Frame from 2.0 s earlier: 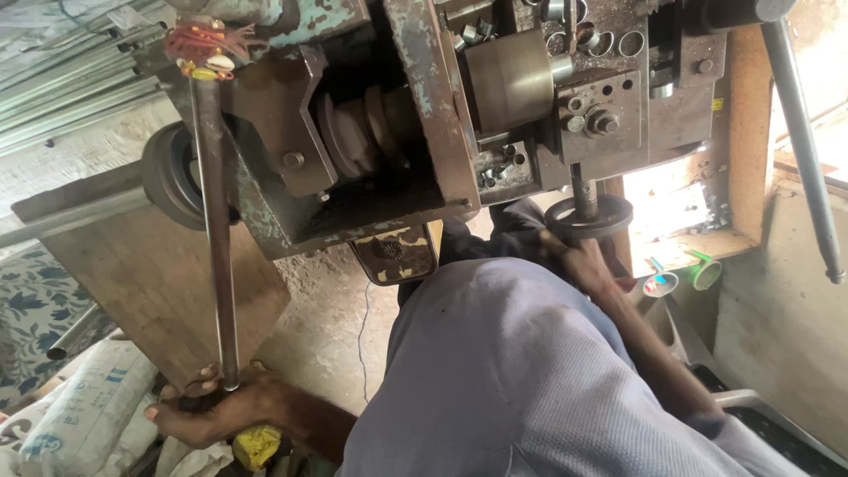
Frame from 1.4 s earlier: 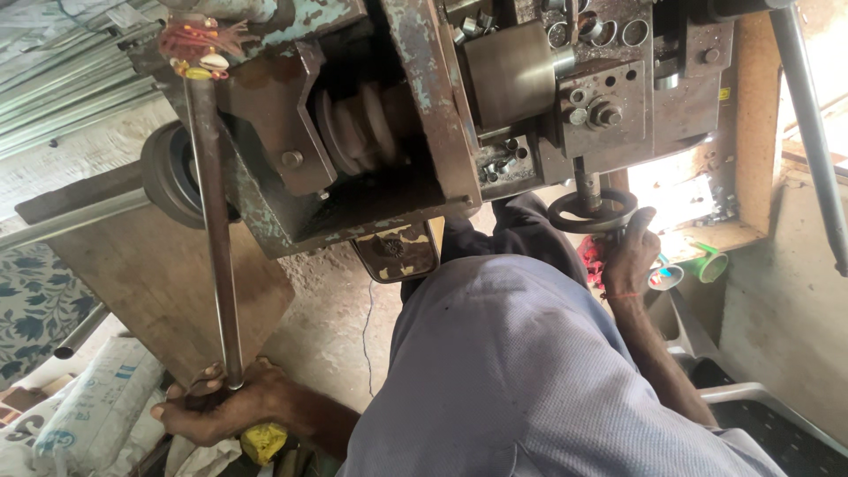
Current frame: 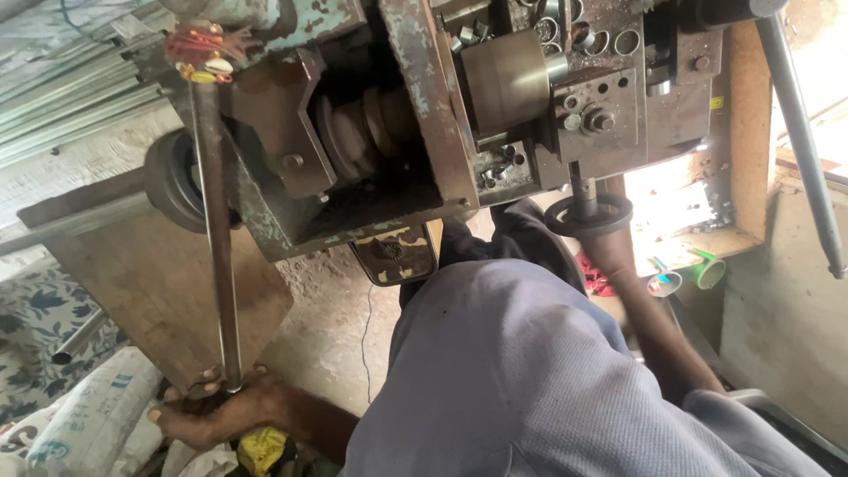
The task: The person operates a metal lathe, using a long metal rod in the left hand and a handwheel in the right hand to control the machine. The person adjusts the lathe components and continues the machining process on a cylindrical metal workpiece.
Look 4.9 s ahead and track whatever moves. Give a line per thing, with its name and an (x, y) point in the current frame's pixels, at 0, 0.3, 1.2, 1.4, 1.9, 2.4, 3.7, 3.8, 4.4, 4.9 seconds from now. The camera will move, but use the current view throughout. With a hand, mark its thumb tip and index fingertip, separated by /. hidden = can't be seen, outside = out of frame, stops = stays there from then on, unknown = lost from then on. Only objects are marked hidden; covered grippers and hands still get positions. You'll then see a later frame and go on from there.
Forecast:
left hand: (153, 414)/(185, 389) (152, 411)/(185, 387) (153, 420)/(185, 394) (158, 411)/(187, 389) (150, 410)/(186, 389) (152, 411)/(182, 389) (181, 398)/(170, 392) (229, 385)/(188, 417) (177, 397)/(176, 391) (155, 415)/(185, 384)
right hand: (566, 216)/(568, 207) (601, 218)/(581, 238) (561, 213)/(567, 217) (607, 249)/(599, 246) (554, 233)/(565, 223) (577, 228)/(565, 241) (576, 247)/(568, 207) (597, 236)/(571, 213) (561, 219)/(562, 211) (638, 212)/(599, 226)

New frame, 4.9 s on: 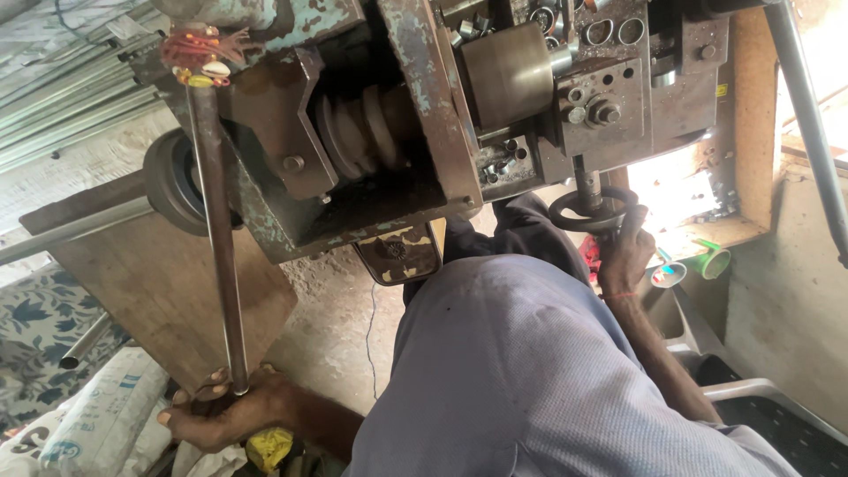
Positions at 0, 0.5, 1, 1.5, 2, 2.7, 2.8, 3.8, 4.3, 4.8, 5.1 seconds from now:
left hand: (162, 421)/(191, 388) (163, 417)/(194, 394) (225, 385)/(175, 420) (178, 414)/(190, 390) (164, 424)/(189, 389) (173, 410)/(190, 391) (184, 411)/(189, 390) (166, 421)/(191, 391) (159, 423)/(182, 388) (212, 384)/(166, 416) (210, 385)/(163, 414)
right hand: (642, 206)/(602, 221) (537, 221)/(546, 215) (572, 213)/(576, 212) (606, 226)/(600, 222) (638, 207)/(600, 229) (559, 217)/(562, 213) (620, 216)/(612, 209) (552, 229)/(552, 227) (652, 202)/(608, 205) (593, 215)/(592, 219) (564, 233)/(559, 221)

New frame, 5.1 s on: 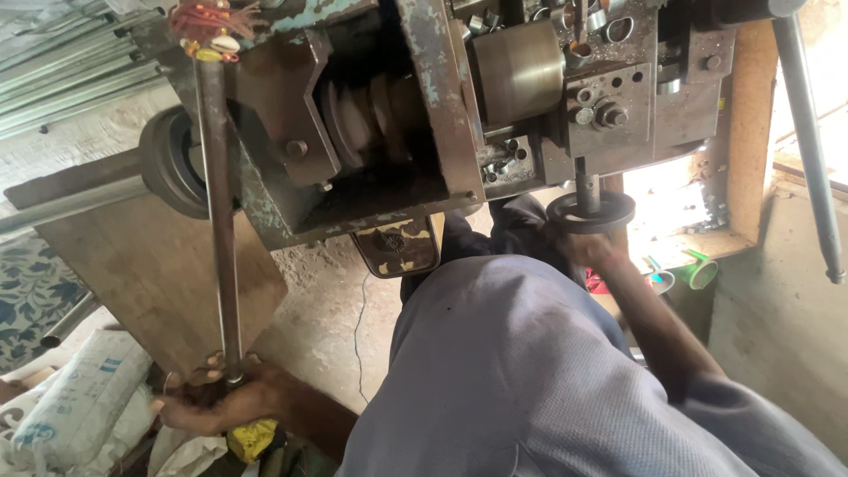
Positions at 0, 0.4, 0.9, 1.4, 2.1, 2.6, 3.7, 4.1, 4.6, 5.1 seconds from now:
left hand: (202, 368)/(152, 395) (157, 401)/(182, 369) (151, 403)/(182, 376) (194, 369)/(164, 382) (152, 410)/(178, 378) (143, 406)/(175, 376) (145, 400)/(182, 376) (146, 400)/(176, 376) (159, 407)/(194, 374) (155, 403)/(179, 375)
right hand: (563, 233)/(558, 221) (548, 235)/(553, 222) (602, 218)/(578, 241) (657, 206)/(607, 218) (549, 244)/(559, 232) (538, 224)/(545, 226) (644, 211)/(612, 203) (601, 220)/(603, 215) (585, 231)/(582, 211) (556, 228)/(559, 223)

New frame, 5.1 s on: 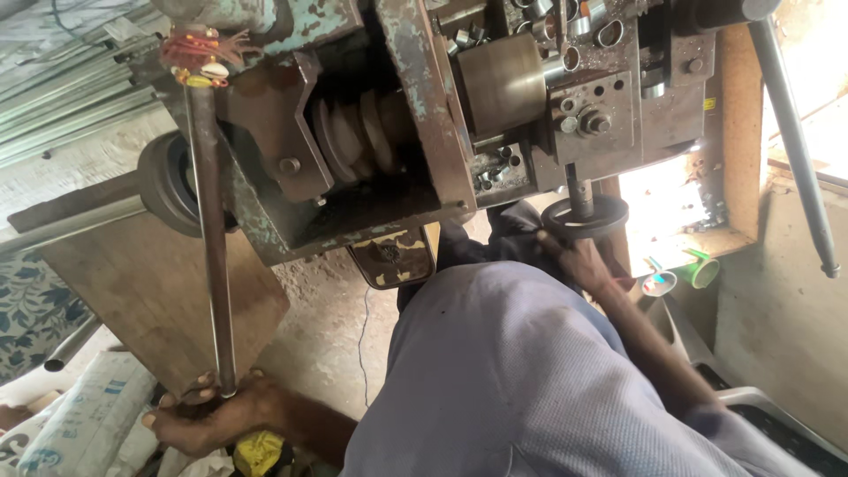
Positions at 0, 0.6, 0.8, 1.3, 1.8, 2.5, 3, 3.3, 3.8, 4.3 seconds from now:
left hand: (156, 420)/(179, 391) (147, 419)/(177, 393) (154, 421)/(185, 390) (211, 380)/(161, 421) (179, 388)/(168, 392) (197, 387)/(153, 413) (202, 384)/(157, 414) (163, 415)/(166, 391) (157, 412)/(174, 386) (197, 378)/(151, 410)
right hand: (551, 231)/(554, 226) (645, 207)/(603, 215) (579, 230)/(579, 229) (559, 235)/(560, 232) (600, 237)/(596, 217) (642, 209)/(597, 207) (532, 222)/(544, 223) (576, 246)/(571, 238) (544, 231)/(547, 226) (593, 224)/(579, 236)

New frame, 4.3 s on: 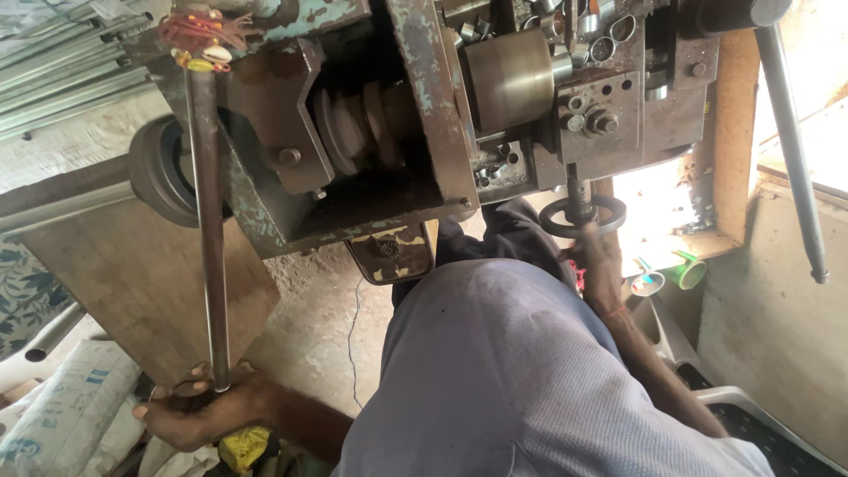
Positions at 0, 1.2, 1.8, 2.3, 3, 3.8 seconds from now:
left hand: (190, 375)/(141, 407) (139, 414)/(168, 382) (133, 417)/(173, 388) (140, 416)/(174, 388) (165, 414)/(166, 390) (135, 413)/(173, 390)
right hand: (590, 225)/(576, 237) (555, 244)/(553, 237) (597, 223)/(588, 212) (627, 215)/(585, 232) (563, 225)/(565, 224) (577, 242)/(580, 219)

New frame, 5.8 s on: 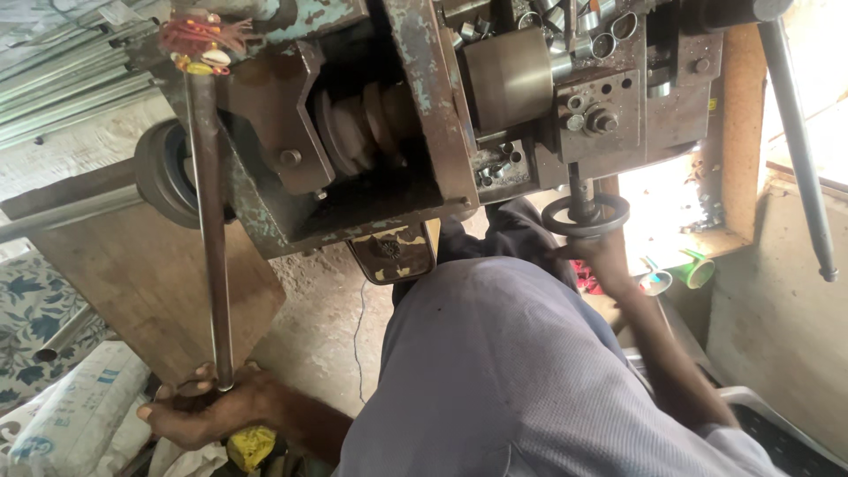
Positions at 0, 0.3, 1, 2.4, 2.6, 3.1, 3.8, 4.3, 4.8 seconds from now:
left hand: (141, 412)/(174, 385) (143, 416)/(174, 384) (157, 413)/(178, 384) (139, 410)/(173, 383) (139, 413)/(170, 382) (199, 378)/(163, 402) (220, 373)/(170, 415) (147, 418)/(174, 385) (197, 372)/(146, 408)
right hand: (568, 236)/(564, 224) (543, 231)/(544, 229) (619, 218)/(592, 226) (557, 231)/(553, 234) (624, 213)/(588, 238) (622, 214)/(594, 220) (580, 225)/(576, 215) (597, 218)/(589, 206) (639, 209)/(595, 223)

